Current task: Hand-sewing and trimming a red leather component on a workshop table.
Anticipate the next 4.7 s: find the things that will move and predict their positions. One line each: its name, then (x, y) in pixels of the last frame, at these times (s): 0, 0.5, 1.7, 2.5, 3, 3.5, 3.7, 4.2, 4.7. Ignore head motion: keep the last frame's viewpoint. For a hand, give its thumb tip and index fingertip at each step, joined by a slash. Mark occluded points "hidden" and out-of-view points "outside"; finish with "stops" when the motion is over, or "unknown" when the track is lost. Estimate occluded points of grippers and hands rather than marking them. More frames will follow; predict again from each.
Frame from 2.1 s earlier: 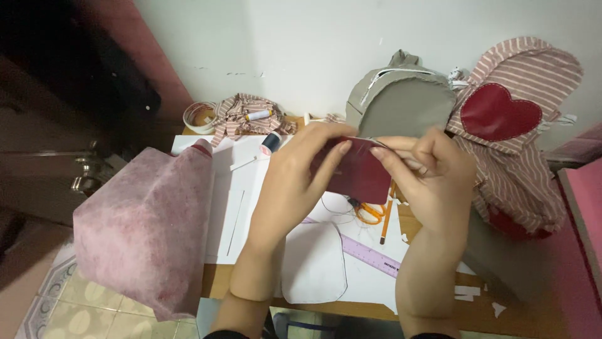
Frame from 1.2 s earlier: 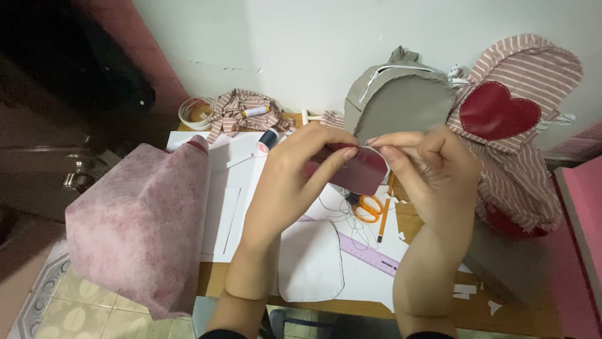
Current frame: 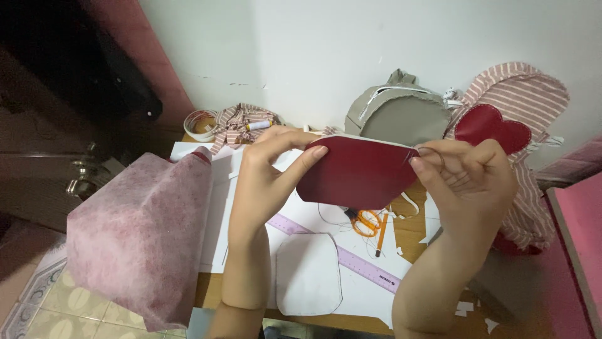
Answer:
red leather piece with white backing: (356, 171) (352, 174) (358, 169) (341, 181) (318, 183) (299, 180) (304, 179) (328, 187) (333, 188)
sewing needle with dark thread: (409, 156) (405, 160) (370, 154) (362, 166) (393, 150) (431, 141) (453, 134) (347, 169) (351, 172)
left hand: (320, 150)/(323, 144) (315, 145)/(317, 143) (356, 157)/(365, 151) (348, 169)/(353, 163) (328, 165)/(339, 162) (305, 160)/(311, 160) (310, 159)/(315, 160) (334, 169)/(341, 168) (338, 171)/(344, 171)
right hand: (417, 163)/(468, 178) (419, 164)/(468, 181) (381, 159)/(424, 177) (374, 172)/(415, 177) (413, 147)/(415, 144) (453, 137)/(470, 145) (460, 141)/(489, 146) (365, 175)/(403, 187) (363, 173)/(404, 184)

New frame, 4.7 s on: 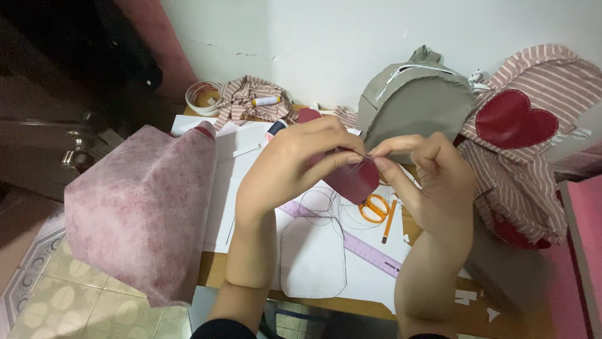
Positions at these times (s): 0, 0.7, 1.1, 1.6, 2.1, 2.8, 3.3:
red leather piece with white backing: (348, 173) (331, 172) (338, 173) (356, 171) (348, 170) (346, 174) (354, 173)
sewing needle with dark thread: (368, 156) (455, 129) (466, 130) (375, 156) (413, 137) (424, 140) (375, 158)
left hand: (357, 156)/(362, 156) (338, 153)/(341, 155) (343, 155)/(348, 158) (365, 153)/(370, 154) (353, 150)/(356, 154) (353, 156)/(357, 159) (363, 154)/(365, 157)
right hand: (380, 159)/(426, 173) (465, 129)/(504, 138) (461, 137)/(496, 135) (385, 161)/(428, 170) (425, 134)/(457, 144) (430, 159)/(457, 146) (388, 160)/(429, 167)

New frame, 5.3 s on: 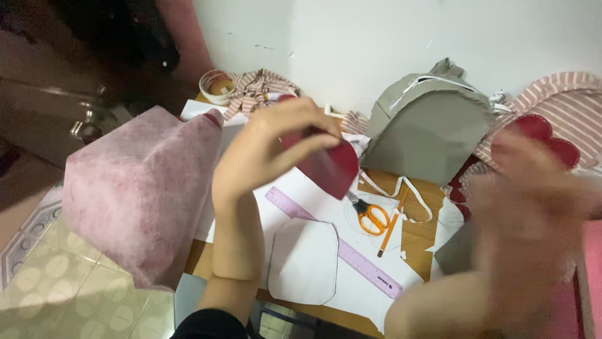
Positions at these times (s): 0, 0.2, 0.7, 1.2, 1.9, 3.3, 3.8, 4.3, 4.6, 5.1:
red leather piece with white backing: (325, 160) (340, 175) (339, 180) (317, 175) (434, 77) (349, 181) (352, 181) (355, 181) stops
sewing needle with dark thread: hidden (367, 159) (362, 159) (356, 161) (422, 178) (382, 159) (386, 162) stops
left hand: (335, 140)/(336, 139) (351, 158)/(356, 157) (351, 160)/(352, 159) (326, 156)/(325, 158) (357, 174)/(371, 176) (365, 156)/(375, 152) (368, 158)/(377, 156) (370, 162)/(376, 159) (370, 161)/(374, 157) (372, 166)/(377, 163)
right hand: (477, 203)/(489, 173) (387, 176)/(405, 180) (378, 166)/(419, 193) (376, 162)/(423, 189) (447, 193)/(472, 221) (394, 169)/(443, 186) (393, 168)/(442, 185) (394, 171)/(442, 182) (394, 170)/(442, 180) (399, 172)/(447, 178)

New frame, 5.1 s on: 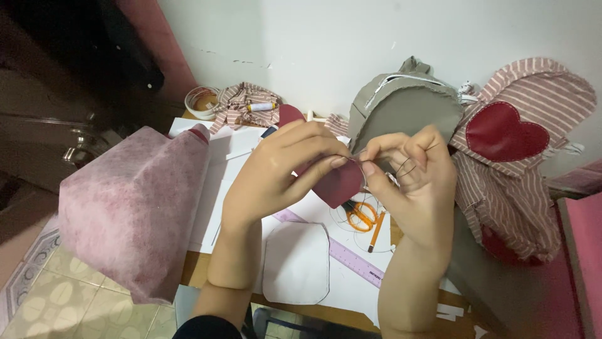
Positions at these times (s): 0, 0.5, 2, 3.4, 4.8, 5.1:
red leather piece with white backing: (332, 177) (328, 175) (330, 181) (324, 188) stops
sewing needle with dark thread: (357, 158) (350, 159) (353, 171) (353, 171) (349, 170) (348, 169)
right hand: (371, 164)/(412, 165) (363, 169)/(409, 169) (368, 169)/(415, 182) (373, 172)/(412, 186) (363, 182)/(414, 188) (361, 175)/(409, 191)

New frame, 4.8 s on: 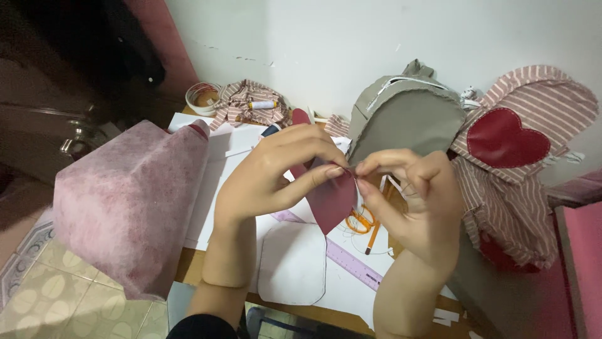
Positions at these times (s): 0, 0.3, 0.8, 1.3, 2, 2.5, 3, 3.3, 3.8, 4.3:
red leather piece with white backing: (325, 190) (327, 191) (321, 188) (319, 188) (317, 174) (319, 166) (364, 136) (368, 152) (373, 149) (348, 153)
sewing needle with dark thread: (352, 170) (351, 169) (352, 163) (351, 162) (356, 150) (367, 153) (431, 146) (442, 143) (435, 146) (412, 147)
left hand: (337, 168)/(345, 168) (339, 168)/(345, 167) (335, 166)/(341, 164) (335, 168)/(339, 164) (333, 145)/(341, 141) (325, 138)/(333, 125) (324, 126)/(320, 112) (332, 134)/(331, 117) (340, 124)/(337, 87) (317, 113)/(322, 109)
right hand: (366, 183)/(418, 191) (364, 175)/(412, 194) (366, 168)/(406, 184) (364, 165)/(412, 177) (355, 156)/(387, 160) (361, 167)/(401, 164) (422, 150)/(470, 161) (429, 148)/(478, 163) (423, 154)/(472, 175) (406, 156)/(451, 176)

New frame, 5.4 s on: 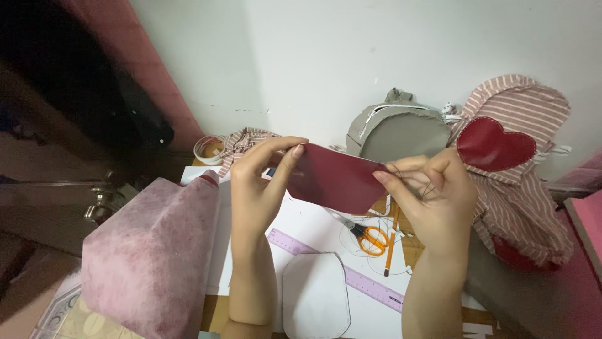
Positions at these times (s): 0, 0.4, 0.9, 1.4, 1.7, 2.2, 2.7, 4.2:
red leather piece with white backing: (335, 179) (336, 180) (345, 184) (333, 151) (336, 139) (326, 135) (299, 184) (221, 159)
sewing needle with dark thread: (388, 167) (380, 165) (356, 175) (353, 188) (354, 196) (370, 196) (403, 183) hidden
left hand: (302, 149)/(304, 143) (316, 156)/(317, 133) (335, 174)/(346, 168) (329, 186)/(335, 185) (323, 187)/(331, 190) (297, 180)/(312, 189) (299, 164)/(303, 162) (218, 154)/(216, 160)
right hand: (385, 173)/(425, 186) (378, 172)/(416, 187) (368, 180)/(406, 203) (380, 186)/(422, 216) (378, 197)/(424, 229) (396, 198)/(442, 211) (428, 172)/(476, 199) unknown

